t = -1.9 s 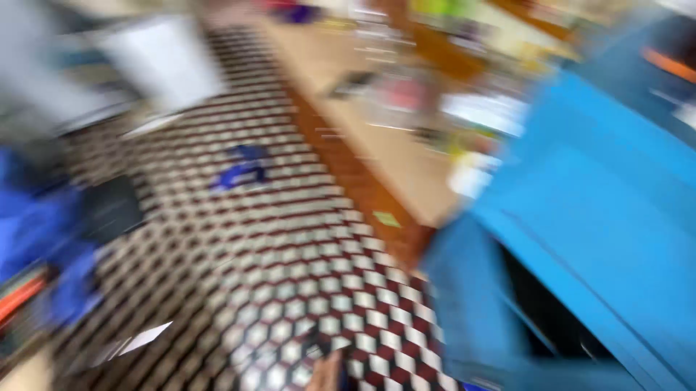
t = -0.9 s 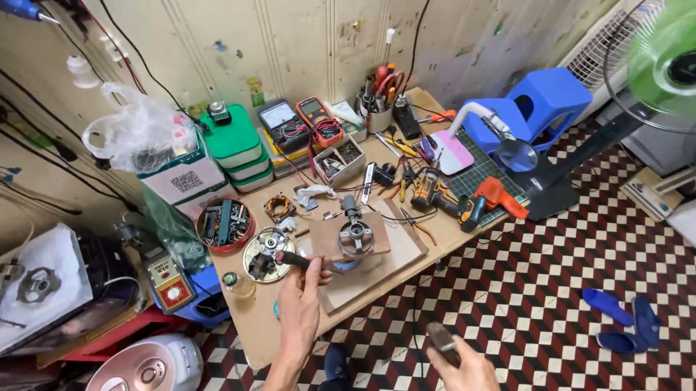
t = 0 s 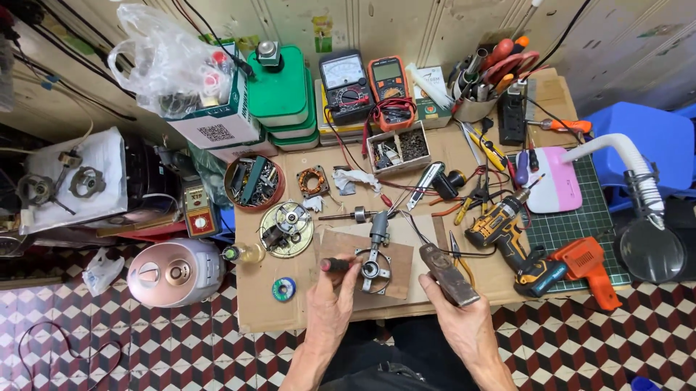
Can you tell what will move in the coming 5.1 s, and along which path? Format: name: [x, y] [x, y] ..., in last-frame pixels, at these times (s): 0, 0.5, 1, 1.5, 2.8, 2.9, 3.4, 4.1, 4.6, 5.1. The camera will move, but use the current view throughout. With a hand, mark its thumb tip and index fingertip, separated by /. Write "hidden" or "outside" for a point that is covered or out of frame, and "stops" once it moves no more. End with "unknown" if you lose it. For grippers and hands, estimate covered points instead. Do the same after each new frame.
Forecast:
hammer with wooden handle: [448, 278] [438, 286] [426, 285] [409, 291] [427, 285] [417, 282] [359, 277] [361, 279] [391, 287] [389, 292]
black and red screwdriver: [338, 265] [335, 267] [340, 271] [357, 279] [338, 266] [340, 265] [343, 265] [355, 264] [342, 270] [348, 282]
left hand: [353, 270]/[347, 257] [350, 272]/[346, 260] [353, 275]/[349, 263] [358, 282]/[363, 270] [353, 273]/[352, 263] [353, 272]/[351, 262] [356, 274]/[347, 260] [361, 274]/[354, 266] [356, 276]/[352, 264] [358, 281]/[356, 271]
right hand: [423, 286]/[426, 277] [416, 293]/[420, 287] [407, 293]/[411, 280] [406, 302]/[403, 269] [418, 301]/[427, 275] [412, 298]/[421, 273] [352, 286]/[344, 249] [355, 286]/[347, 249] [389, 295]/[390, 259] [388, 302]/[389, 262]

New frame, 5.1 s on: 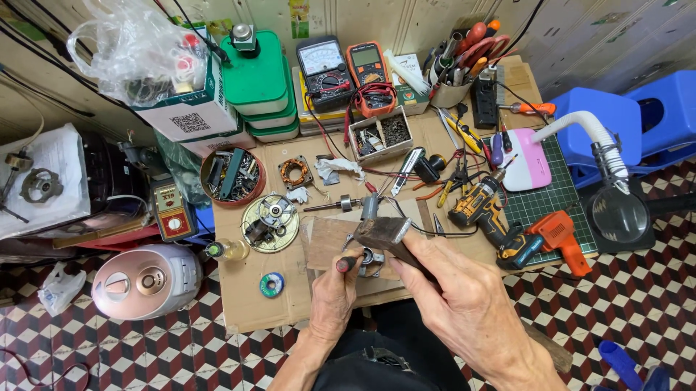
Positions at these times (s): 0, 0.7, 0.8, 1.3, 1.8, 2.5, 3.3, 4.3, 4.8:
hammer with wooden handle: [407, 254] [397, 268] [396, 266] [446, 251] [421, 245] stops
black and red screwdriver: [347, 264] [354, 268] [350, 264] [343, 258] [342, 257] [273, 250] [373, 259] [326, 243] [326, 241]
gray metal motor housing: [369, 252] [369, 252] [369, 252] [369, 252] [369, 252] [355, 239] [418, 207] [396, 204] [396, 204]
left hand: [357, 262]/[354, 252] [357, 267]/[354, 259] [358, 265]/[353, 258] [356, 260]/[353, 248] [355, 257]/[352, 247] [300, 250]/[304, 242] [377, 274]/[369, 265] [354, 263]/[347, 246] [349, 264]/[345, 244]
right hand: [400, 269]/[399, 229] [382, 280]/[373, 240] [386, 279]/[379, 239] [443, 262]/[450, 244] [417, 254]/[424, 234] [355, 259]/[360, 236] [419, 208]/[428, 198] [365, 257]/[362, 245] [363, 250]/[346, 243]

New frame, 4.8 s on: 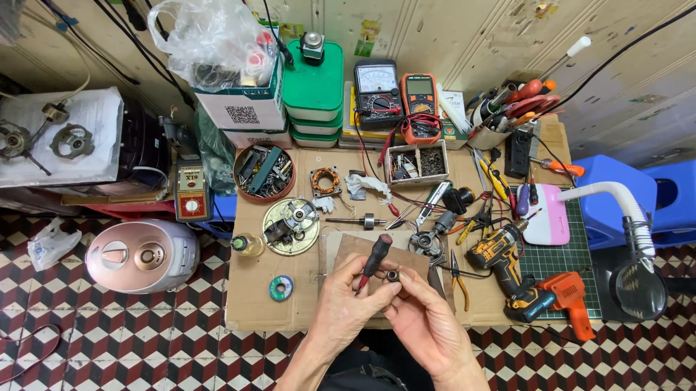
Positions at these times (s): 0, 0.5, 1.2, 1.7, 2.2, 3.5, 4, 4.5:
black and red screwdriver: [374, 261] [389, 272] [402, 204] [384, 200] [384, 200] hidden hidden hidden
small round metal bushing: [393, 276] [434, 282] [448, 252] [363, 250] [337, 241] [402, 199] [394, 198] [392, 202]
black and orange headlamp: [457, 200] [457, 200] [457, 200] [457, 200] [457, 200] [438, 195] [418, 200] [415, 202]
left hand: [395, 288]/[392, 267] [378, 278]/[378, 260] [398, 211]/[403, 201] [371, 263]/[364, 248] [332, 246]/[336, 238] [405, 208]/[391, 188] stops
right hand: [408, 277]/[389, 265] [446, 286]/[438, 278] [461, 255]/[451, 245] [379, 243]/[369, 240] [468, 204]/[475, 202] [471, 176]/[438, 170] [448, 174]/[410, 177] [444, 177]/[405, 181]

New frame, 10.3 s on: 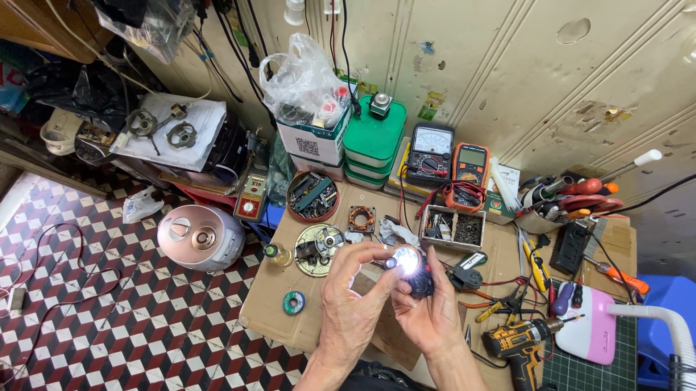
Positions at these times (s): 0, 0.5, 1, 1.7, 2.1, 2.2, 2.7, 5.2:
small round metal bushing: [390, 263] [392, 260] [395, 257] [400, 261] [387, 274] [392, 275] [393, 272] [334, 219]
black and orange headlamp: [412, 268] [414, 267] [420, 262] [431, 253] [500, 291] [515, 293] [531, 255] [509, 251]
left hand: [397, 275]/[385, 256] [394, 273]/[387, 250] [397, 269]/[392, 241] [397, 273]/[395, 248] [386, 284]/[381, 266] [388, 285]/[382, 268] [381, 278]/[390, 276] [328, 213]/[330, 211]
right hand: [435, 251]/[410, 254] [436, 251]/[411, 253] [444, 245]/[418, 245] [452, 234]/[426, 231] [511, 279]/[504, 280] [521, 278]/[519, 281] [511, 250]/[541, 253] unknown

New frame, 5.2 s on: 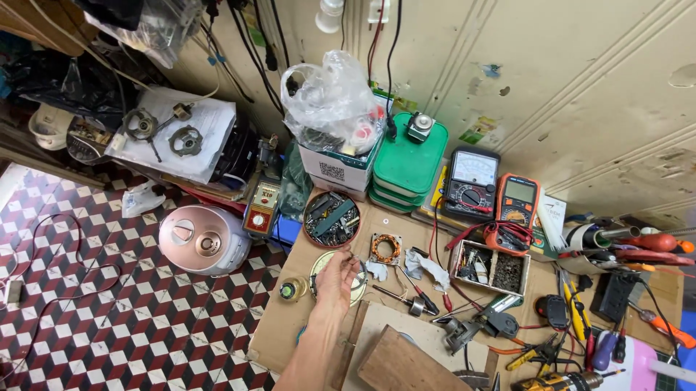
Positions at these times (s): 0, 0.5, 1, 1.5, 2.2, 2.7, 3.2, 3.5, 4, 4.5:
left hand: [344, 251]/[346, 247] [305, 225]/[304, 220] [300, 293]/[333, 283] outside outside outside outside outside outside outside

